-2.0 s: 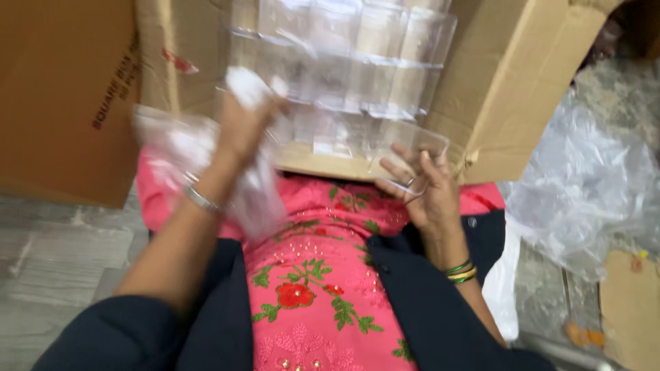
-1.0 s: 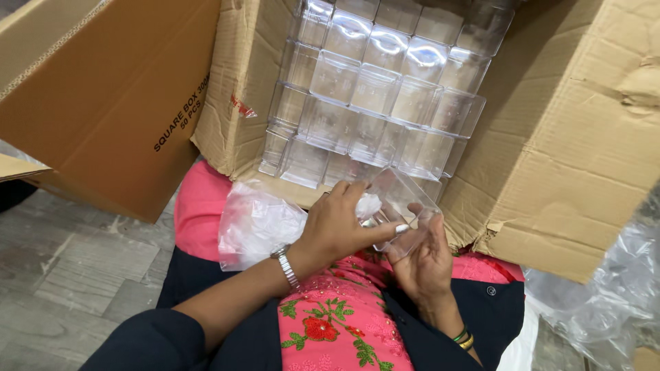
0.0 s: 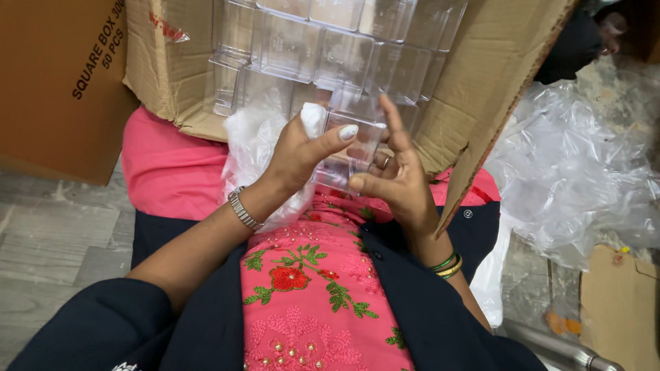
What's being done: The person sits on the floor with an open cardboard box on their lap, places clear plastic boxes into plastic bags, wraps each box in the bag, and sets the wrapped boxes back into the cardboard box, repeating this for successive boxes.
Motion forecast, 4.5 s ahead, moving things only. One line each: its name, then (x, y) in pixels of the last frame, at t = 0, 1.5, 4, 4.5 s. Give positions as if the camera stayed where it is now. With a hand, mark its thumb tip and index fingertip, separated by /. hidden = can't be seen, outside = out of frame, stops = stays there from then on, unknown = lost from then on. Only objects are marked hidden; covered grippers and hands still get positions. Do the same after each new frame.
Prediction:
bunch of thin plastic bags: (263, 160) (140, 137) (120, 114) (110, 132)
clear plastic box: (349, 144) (400, 98) (386, 121) (386, 121)
left hand: (347, 134)/(353, 112) (225, 75)/(189, 37) (223, 65)/(170, 22) (196, 45)/(152, 22)
right hand: (353, 182)/(385, 97) (364, 114)/(425, 54) unknown

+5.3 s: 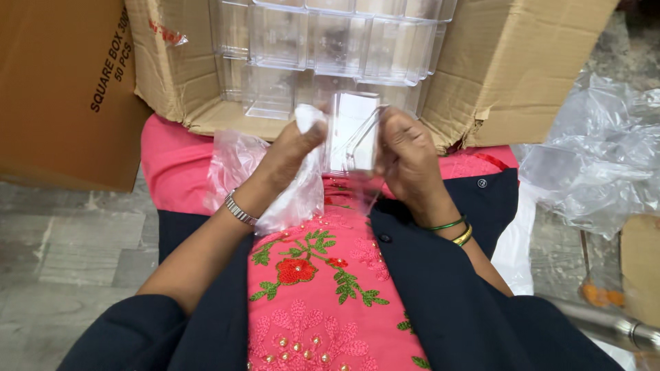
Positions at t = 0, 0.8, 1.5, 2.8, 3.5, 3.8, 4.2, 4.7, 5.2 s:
bunch of thin plastic bags: (273, 180) (268, 184) (255, 199) (253, 187) (269, 181) (281, 167) (282, 172) (313, 162) (323, 173)
clear plastic box: (354, 139) (354, 183) (352, 195) (328, 168) (342, 158) (342, 121) (334, 109) hidden hidden
clear plastic bag: hidden hidden hidden hidden hidden hidden hidden (363, 144) (378, 148)
left hand: (322, 123)/(335, 118) (348, 171)/(366, 150) (333, 194)/(351, 166) (320, 163)/(332, 133) (324, 163)/(327, 129) (322, 125)/(316, 105) (320, 109)/(294, 107) (350, 117)/(342, 79) (355, 116)/(337, 113)
right hand: (391, 120)/(360, 107) (364, 224)/(366, 159) (364, 228)/(408, 137) (332, 212)/(350, 126) (355, 162)/(363, 115) (360, 150)/(391, 95) (397, 138)/(406, 115) (389, 129)/(393, 116) (414, 129)/(411, 124)

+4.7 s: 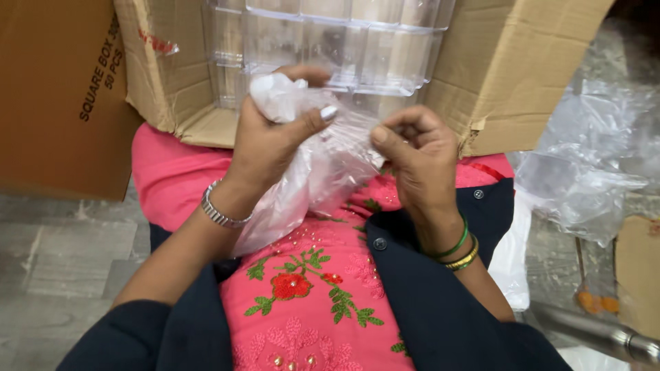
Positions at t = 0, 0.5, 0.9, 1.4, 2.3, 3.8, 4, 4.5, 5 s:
bunch of thin plastic bags: (284, 170) (298, 183) (308, 195) (326, 176) (324, 155) (323, 193) (326, 193) (343, 190) (315, 198)
clear plastic bag: (345, 149) (365, 155) (374, 169) (381, 166) (381, 109) hidden hidden hidden hidden
left hand: (328, 117)/(320, 70) (337, 116)/(315, 112) (350, 123)/(331, 116) (360, 114)/(368, 123) (361, 58)/(358, 68) (352, 160)/(359, 149) (355, 152)/(356, 150) (361, 139)/(379, 131) (341, 157)/(343, 139)
right hand: (377, 133)/(383, 117) (407, 133)/(404, 127) (441, 141)/(424, 147) (443, 133)/(429, 150) (428, 72)/(422, 65) (553, 238)/(548, 237) (492, 205)/(534, 228) (588, 181)/(621, 177) (379, 176)/(378, 171)

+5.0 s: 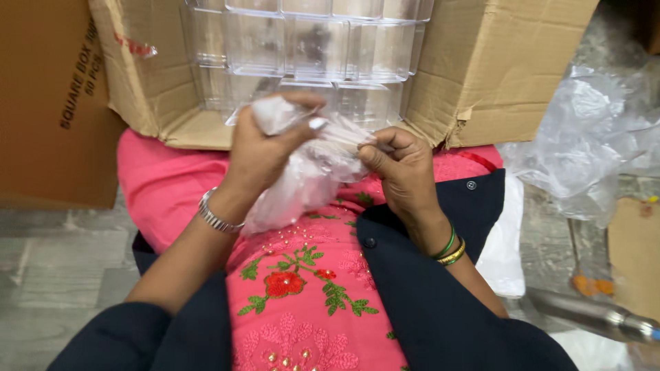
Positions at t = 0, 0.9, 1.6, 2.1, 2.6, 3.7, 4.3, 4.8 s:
bunch of thin plastic bags: (292, 175) (300, 181) (295, 174) (292, 168) (316, 160) (300, 157) (310, 158) (291, 171)
clear plastic box: hidden hidden hidden (358, 111) (371, 129) hidden hidden hidden
clear plastic bag: (338, 149) (344, 161) (363, 162) (359, 128) (369, 139) (538, 141) hidden hidden
left hand: (319, 124)/(321, 105) (327, 133)/(317, 117) (319, 106)/(322, 117) (326, 99)/(316, 112) (340, 101)/(342, 106) (314, 93)/(322, 89) (335, 102)/(318, 90) (314, 117)/(300, 109)
right hand: (365, 149)/(364, 144) (370, 153)/(371, 132) (433, 124)/(416, 139) (379, 103)/(380, 73) (405, 110)/(405, 83) (550, 144)/(560, 165) (366, 120)/(373, 102) (354, 112)/(361, 104)

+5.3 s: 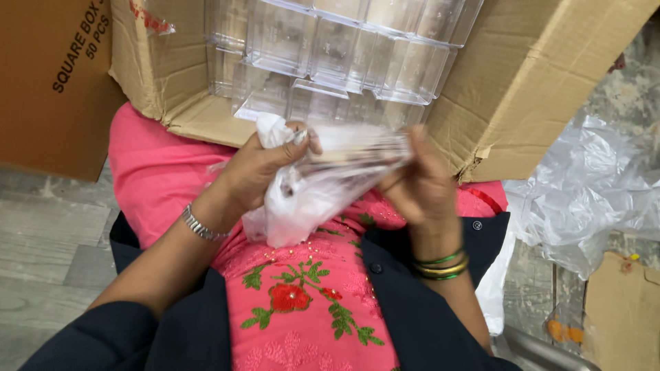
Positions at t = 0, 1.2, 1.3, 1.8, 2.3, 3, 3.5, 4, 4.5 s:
bunch of thin plastic bags: (287, 196) (271, 183) (277, 185) (329, 170) (328, 187) (310, 185) (318, 165) (330, 148) (329, 168)
clear plastic box: hidden (385, 235) (408, 236) hidden hidden hidden hidden hidden hidden
clear plastic box: hidden hidden hidden hidden hidden hidden hidden (402, 75) (423, 127)
clear plastic bag: (353, 165) (379, 247) (403, 242) (547, 211) hidden hidden hidden hidden hidden
clear plastic bag: hidden hidden hidden hidden hidden (359, 161) (390, 140) (385, 122) (406, 146)
left hand: (298, 137)/(303, 135) (371, 159)/(353, 166) (369, 151)/(355, 155) (338, 120)/(354, 91) (353, 133)/(361, 104) (337, 129)/(328, 118) (360, 101)/(353, 104) (378, 59)/(368, 57) (402, 65)/(400, 75)
right hand: (404, 136)/(396, 150) (398, 185)/(368, 165) (443, 186)/(416, 160) (559, 226)/(555, 249) (360, 142)/(368, 138) (410, 143)/(393, 153) (465, 98)/(481, 92) (444, 58)/(440, 45) (485, 97)/(478, 89)

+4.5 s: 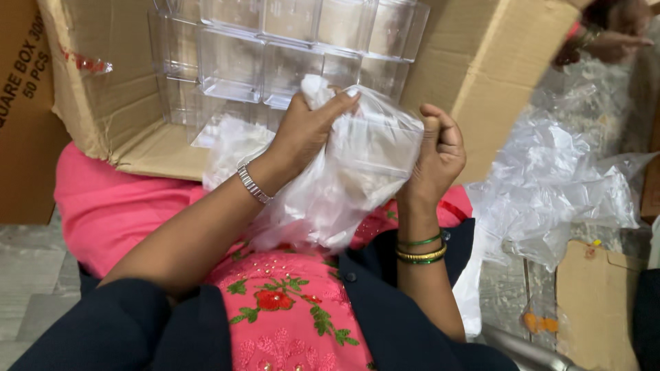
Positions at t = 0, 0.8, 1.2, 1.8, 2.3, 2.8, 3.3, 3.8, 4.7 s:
bunch of thin plastic bags: (289, 196) (269, 224) (269, 216) (287, 222) (285, 224) (271, 226) (266, 226) (261, 224) (261, 164)
clear plastic box: (376, 149) (359, 202) (363, 277) (510, 217) hidden hidden hidden hidden hidden
clear plastic bag: (366, 165) (354, 199) (363, 282) (509, 217) (557, 237) hidden hidden hidden hidden
clear plastic bag: hidden hidden hidden hidden hidden hidden (313, 215) (308, 214) (291, 112)
left hand: (349, 92)/(350, 100) (345, 172)/(340, 185) (356, 194)/(342, 206) (325, 169)/(331, 145) (322, 183)/(322, 156) (306, 179)/(297, 164) (294, 174)/(293, 163) (288, 167)/(287, 167) (263, 69)/(255, 57)
right hand: (431, 118)/(424, 110) (414, 178)/(406, 182) (394, 230)/(358, 224) (523, 238)/(515, 245) outside (304, 193)/(308, 180) (341, 180)/(342, 173) (354, 188)/(344, 191) (323, 82)/(316, 54)

